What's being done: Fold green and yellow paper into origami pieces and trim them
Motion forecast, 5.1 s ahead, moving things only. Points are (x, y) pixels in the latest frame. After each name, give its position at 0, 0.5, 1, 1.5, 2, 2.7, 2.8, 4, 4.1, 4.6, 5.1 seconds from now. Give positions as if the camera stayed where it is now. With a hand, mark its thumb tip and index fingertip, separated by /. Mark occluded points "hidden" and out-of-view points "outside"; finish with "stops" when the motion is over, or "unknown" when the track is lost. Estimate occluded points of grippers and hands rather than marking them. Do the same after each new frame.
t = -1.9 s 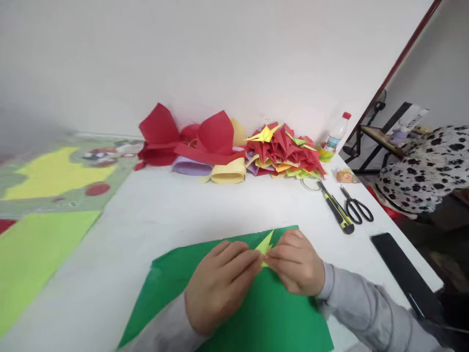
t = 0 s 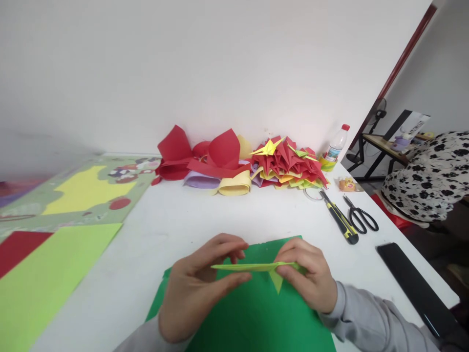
lime green folded origami piece: (268, 268) (261, 274) (265, 271) (265, 271) (263, 271) (265, 269) (265, 269) (261, 270) (261, 274) (262, 273) (263, 267)
left hand: (251, 273)/(249, 249) (266, 270)/(263, 275) (245, 247)/(244, 263) (236, 238)/(241, 245) (220, 232)/(230, 231) (234, 244)/(236, 243) (235, 244)/(236, 243) (264, 263)/(257, 273) (266, 261)/(257, 281) (264, 261)/(257, 292) (264, 269)/(265, 288)
right hand: (281, 267)/(274, 269) (267, 276)/(269, 284) (271, 272)/(275, 284) (271, 273)/(275, 284) (272, 274)/(275, 285) (272, 273)/(278, 285) (272, 273)/(277, 285) (269, 263)/(279, 276) (269, 264)/(277, 278) (270, 261)/(278, 277) (273, 256)/(275, 275)

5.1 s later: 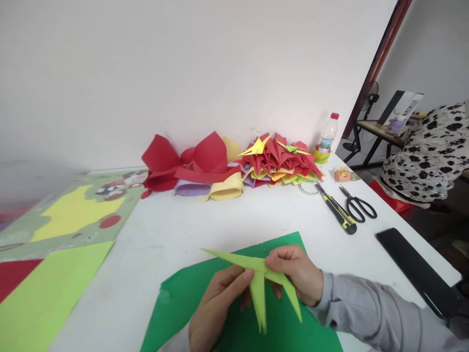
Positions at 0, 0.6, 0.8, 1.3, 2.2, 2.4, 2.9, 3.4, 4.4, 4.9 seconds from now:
lime green folded origami piece: (256, 270) (248, 262) (249, 264) (258, 270) (246, 263) (253, 271) (256, 274) (228, 261) (228, 265) (227, 271)
left hand: (257, 272)/(261, 290) (255, 268)/(246, 267) (258, 269)/(251, 271) (266, 274)/(259, 279) (257, 264)/(248, 265) (263, 274)/(259, 274) (265, 274)/(254, 288) (236, 262)/(231, 273) (243, 270)/(235, 265) (259, 268)/(258, 257)
right hand: (264, 258)/(271, 275) (261, 280)/(266, 266) (261, 282)/(265, 262) (265, 259)/(269, 260) (285, 233)/(283, 225) (264, 274)/(268, 260) (271, 255)/(277, 262) (283, 249)/(280, 239) (280, 265)/(266, 255) (261, 274)/(257, 271)

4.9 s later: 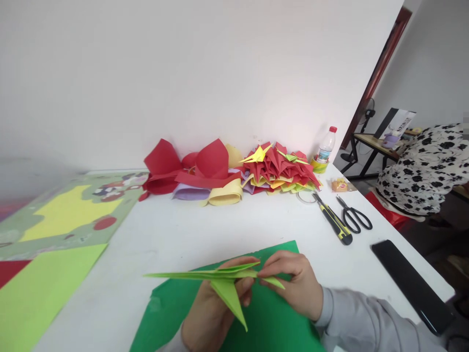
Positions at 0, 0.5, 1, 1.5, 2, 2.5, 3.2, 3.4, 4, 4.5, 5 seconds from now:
lime green folded origami piece: (224, 279) (214, 272) (215, 273) (234, 269) (232, 271) (229, 273) (222, 270) (222, 274) (226, 277) (222, 275) (221, 288)
left hand: (256, 276)/(255, 265) (246, 269)/(241, 266) (246, 271)/(243, 267) (256, 277)/(256, 272) (251, 280)/(254, 268) (252, 283)/(254, 270) (251, 275)/(248, 268) (252, 275)/(250, 273) (255, 283)/(254, 279) (253, 279)/(251, 270) (253, 284)/(253, 278)
right hand: (257, 282)/(253, 279) (269, 290)/(262, 270) (268, 289)/(264, 276) (261, 297)/(259, 281) (263, 299)/(262, 280) (269, 315)/(261, 287) (266, 322)/(259, 288) (266, 305)/(260, 286) (265, 298)/(260, 292) (267, 283)/(254, 284) (263, 279)/(266, 282)

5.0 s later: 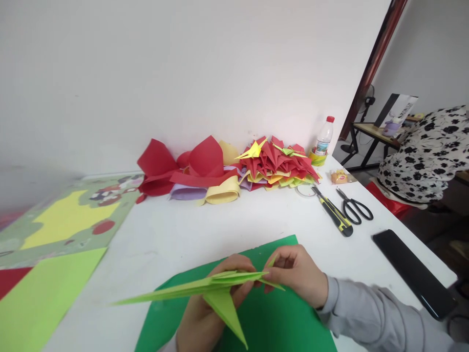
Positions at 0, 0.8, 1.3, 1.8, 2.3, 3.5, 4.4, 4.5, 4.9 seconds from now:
lime green folded origami piece: (218, 286) (229, 273) (218, 284) (223, 283) (225, 281) (226, 276) stops
left hand: (251, 281)/(251, 275) (208, 266)/(243, 250) (250, 271)/(239, 268) (256, 270)/(244, 267) (255, 270)/(247, 267) (257, 268)/(243, 264) (257, 265)/(248, 264) (257, 266)/(248, 266) (260, 270)/(248, 266)
right hand: (260, 276)/(265, 278) (262, 266)/(268, 267) (265, 274)/(259, 282) (257, 267)/(269, 271) (255, 267)/(272, 267) (259, 261)/(267, 267) (258, 268)/(269, 280) stops

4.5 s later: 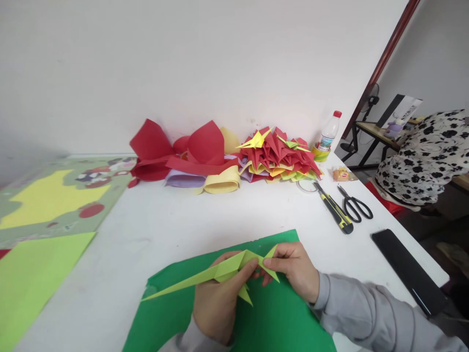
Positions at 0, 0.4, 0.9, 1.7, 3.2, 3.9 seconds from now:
lime green folded origami piece: (229, 267) (229, 267) (225, 264) (220, 263) stops
left hand: (258, 259)/(248, 258) (261, 263)/(248, 259) (260, 260)/(243, 254) (254, 260)/(238, 250) (252, 263)/(250, 263) (252, 263)/(250, 262)
right hand: (260, 261)/(268, 274) (259, 260)/(269, 275) (260, 260)/(266, 273) (265, 258)/(265, 265) (265, 264)/(259, 263) (264, 275)/(256, 272)

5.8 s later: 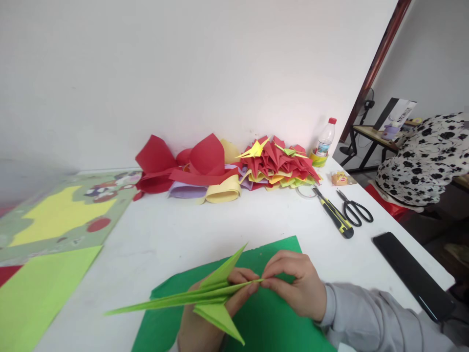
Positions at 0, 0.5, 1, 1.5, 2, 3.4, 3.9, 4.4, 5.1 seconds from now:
lime green folded origami piece: (215, 291) (216, 291) (216, 295) (216, 290) (230, 266) (235, 262) (235, 262) (235, 260) (231, 260)
left hand: (257, 280)/(249, 294) (256, 282)/(248, 288) (255, 284)/(249, 288) (258, 280)/(250, 286) (254, 273)/(249, 268) (240, 255)/(245, 252) (242, 254)/(244, 253) (240, 253)/(243, 251) (235, 253)/(240, 249)
right hand: (260, 282)/(259, 287) (259, 285)/(265, 292) (263, 280)/(262, 287) (267, 282)/(266, 292) (269, 270)/(270, 277) (272, 251)/(268, 256) (283, 231)/(272, 251) (286, 229)/(273, 248) (292, 224)/(281, 235)

